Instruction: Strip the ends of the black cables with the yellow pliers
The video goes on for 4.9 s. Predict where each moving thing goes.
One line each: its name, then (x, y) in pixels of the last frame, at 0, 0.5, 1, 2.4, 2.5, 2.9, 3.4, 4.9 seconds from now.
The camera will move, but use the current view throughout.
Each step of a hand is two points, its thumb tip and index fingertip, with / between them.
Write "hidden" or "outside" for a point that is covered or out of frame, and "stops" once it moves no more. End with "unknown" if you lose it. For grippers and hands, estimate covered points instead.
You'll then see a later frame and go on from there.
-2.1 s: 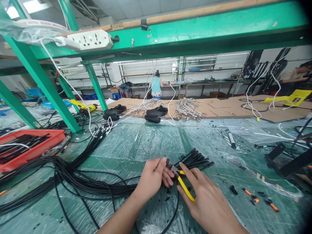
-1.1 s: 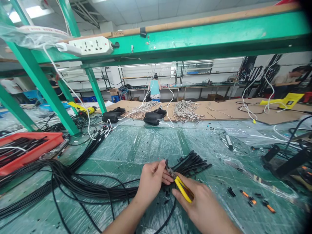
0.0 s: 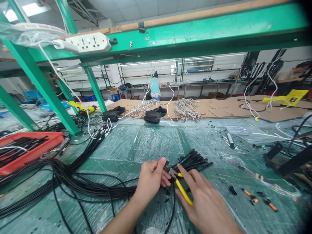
left hand: (168, 155)/(169, 175) (165, 155)/(168, 173) (168, 157)/(170, 171) (168, 156)/(169, 171) (168, 157)/(169, 172) (168, 156)/(169, 170) (170, 159)/(174, 168) (166, 156)/(172, 165)
right hand: (181, 187)/(178, 165) (179, 186)/(175, 170) (176, 188)/(172, 175) (182, 186)/(179, 168) (183, 185)/(180, 166) (181, 185)/(178, 169) (177, 183)/(178, 188) (185, 185)/(180, 164)

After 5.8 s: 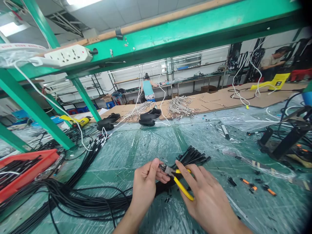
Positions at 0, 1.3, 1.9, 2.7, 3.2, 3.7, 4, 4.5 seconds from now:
right hand: (186, 184)/(177, 162) (181, 184)/(176, 164) (180, 184)/(177, 161) (177, 185)/(175, 181) (183, 181)/(176, 160) (181, 183)/(175, 164) stops

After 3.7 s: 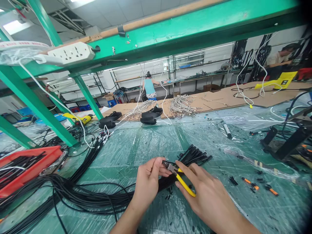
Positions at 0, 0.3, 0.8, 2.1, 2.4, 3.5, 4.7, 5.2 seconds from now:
left hand: (162, 158)/(168, 160) (162, 157)/(167, 160) (164, 160)/(171, 162) (166, 161)/(172, 161) (162, 158)/(168, 159) (165, 160)/(171, 163) (162, 157)/(166, 168) (163, 158)/(167, 173)
right hand: (181, 180)/(176, 162) (181, 181)/(178, 160) (182, 181)/(177, 160) (176, 177)/(171, 170) (179, 182)/(178, 159) (178, 182)/(178, 162) (177, 188)/(174, 176) (183, 182)/(178, 161)

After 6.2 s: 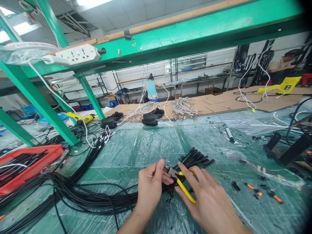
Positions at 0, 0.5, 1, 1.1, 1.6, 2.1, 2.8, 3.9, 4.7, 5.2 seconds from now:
left hand: (165, 159)/(170, 174) (164, 159)/(168, 174) (164, 159)/(169, 167) (165, 159)/(170, 166) (166, 160)/(172, 169) (165, 159)/(170, 166) (166, 159)/(170, 168) (168, 159)/(171, 167) (164, 158)/(169, 170) (165, 158)/(168, 171)
right hand: (179, 186)/(179, 164) (179, 187)/(178, 166) (179, 186)/(178, 166) (180, 186)/(179, 165) (180, 185)/(178, 168) (179, 188)/(176, 167) (183, 183)/(179, 164) (182, 183)/(179, 166) (174, 185)/(168, 177) (181, 187)/(178, 166)

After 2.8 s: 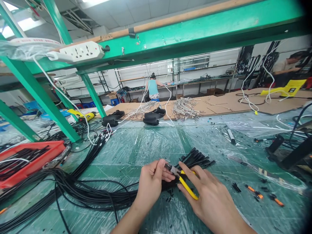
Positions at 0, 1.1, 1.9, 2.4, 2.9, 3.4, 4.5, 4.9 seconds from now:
right hand: (183, 183)/(180, 163) (182, 183)/(179, 166) (175, 184)/(169, 176) (181, 186)/(179, 166) (185, 184)/(181, 163) (181, 182)/(177, 168) (184, 184)/(180, 166) (178, 187)/(172, 174)

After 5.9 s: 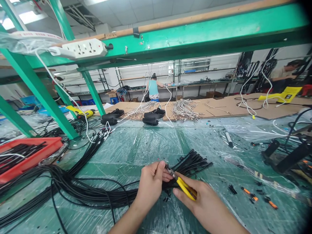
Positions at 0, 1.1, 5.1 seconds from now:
right hand: (176, 188)/(171, 175) (174, 184)/(179, 201) (175, 185)/(170, 176)

